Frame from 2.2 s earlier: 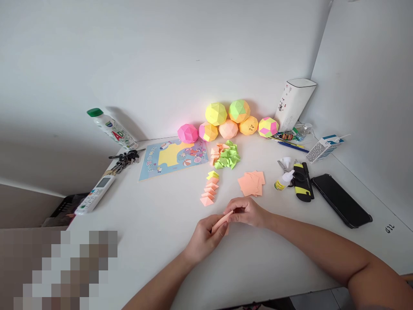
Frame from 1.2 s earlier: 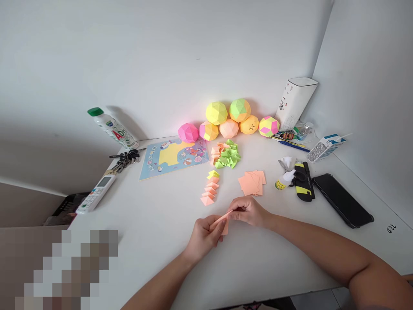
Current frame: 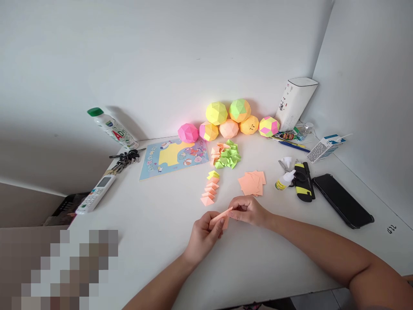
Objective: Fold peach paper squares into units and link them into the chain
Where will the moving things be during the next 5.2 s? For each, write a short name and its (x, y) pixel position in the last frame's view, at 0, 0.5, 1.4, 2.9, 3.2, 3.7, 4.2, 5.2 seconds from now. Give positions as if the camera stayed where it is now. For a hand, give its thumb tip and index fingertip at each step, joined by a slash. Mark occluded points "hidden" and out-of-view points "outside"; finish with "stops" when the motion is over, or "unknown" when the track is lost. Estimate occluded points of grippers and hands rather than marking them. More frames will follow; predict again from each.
left hand: (224, 219)/(222, 224) (224, 219)/(225, 223) (225, 222)/(225, 222) (219, 214)/(222, 218) (219, 213)/(220, 215) (218, 213)/(218, 220) stops

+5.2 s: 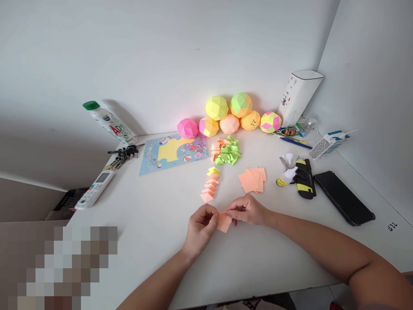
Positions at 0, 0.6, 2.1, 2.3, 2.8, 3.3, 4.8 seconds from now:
peach paper square: (224, 221) (226, 222) (227, 224) (230, 222) (228, 218) (228, 217) (224, 210)
left hand: (218, 214)/(218, 219) (221, 215)/(220, 222) (223, 214)/(225, 206) (223, 216)/(223, 206) (218, 215)/(223, 210) (224, 219)/(227, 207) (220, 217)/(222, 202)
right hand: (228, 214)/(227, 220) (232, 214)/(233, 215) (229, 209)/(225, 206) (229, 210)/(224, 203) (230, 211)/(223, 201) (230, 213)/(223, 202) (228, 213)/(232, 214)

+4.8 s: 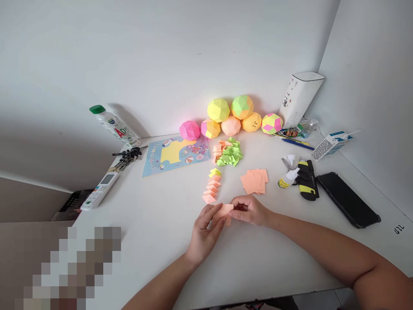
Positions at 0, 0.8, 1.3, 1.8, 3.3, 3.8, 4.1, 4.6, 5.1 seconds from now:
left hand: (222, 218)/(224, 204) (224, 217)/(225, 208) (223, 219)/(223, 206) (225, 218)/(227, 207) (228, 221)/(234, 212) (227, 220)/(233, 225) (228, 221)/(235, 217) (227, 220)/(235, 214) (228, 220)/(231, 224)

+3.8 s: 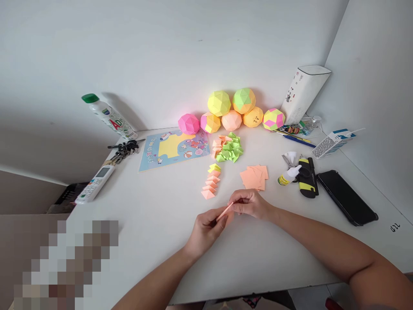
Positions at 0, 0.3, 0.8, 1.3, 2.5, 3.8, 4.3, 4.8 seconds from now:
left hand: (226, 216)/(233, 221) (227, 217)/(234, 213) (227, 216)/(234, 210) (227, 216)/(230, 219) (223, 211)/(224, 208) (214, 205)/(219, 217) (224, 212)/(225, 210) (225, 212)/(226, 211)

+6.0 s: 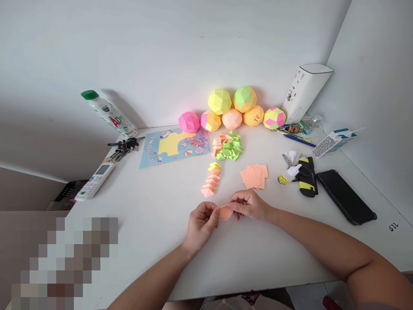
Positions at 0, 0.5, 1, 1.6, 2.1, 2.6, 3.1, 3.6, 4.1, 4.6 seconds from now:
left hand: (219, 208)/(217, 213) (225, 212)/(221, 218) (228, 215)/(223, 222) (220, 210)/(217, 218) (218, 209)/(216, 215) (215, 206)/(216, 211) (227, 213)/(226, 207) (223, 212)/(219, 201) (225, 216)/(228, 200) (227, 216)/(230, 203)
right hand: (229, 206)/(229, 209) (230, 210)/(230, 214) (232, 213)/(233, 215) (230, 207)/(229, 207) (231, 206)/(233, 209) (230, 206)/(235, 205) (229, 208)/(227, 207) (229, 212)/(233, 212) (229, 213)/(238, 215) (229, 210)/(232, 210)

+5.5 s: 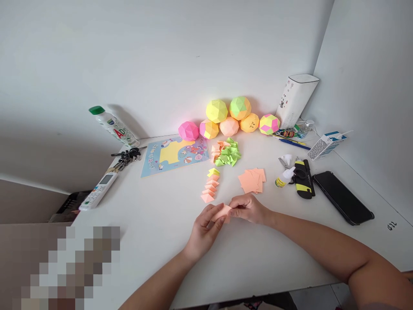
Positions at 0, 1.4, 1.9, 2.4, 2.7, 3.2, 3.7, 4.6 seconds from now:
peach paper square: (223, 213) (225, 217) (225, 217) (226, 217) (225, 216) (227, 219) (228, 220) (229, 222)
left hand: (222, 218)/(226, 205) (226, 219)/(229, 225) (224, 216)/(226, 216) (224, 216)/(223, 209) (224, 215)/(226, 213) (223, 213)/(222, 218) (225, 216)/(223, 217) (222, 215)/(220, 221)

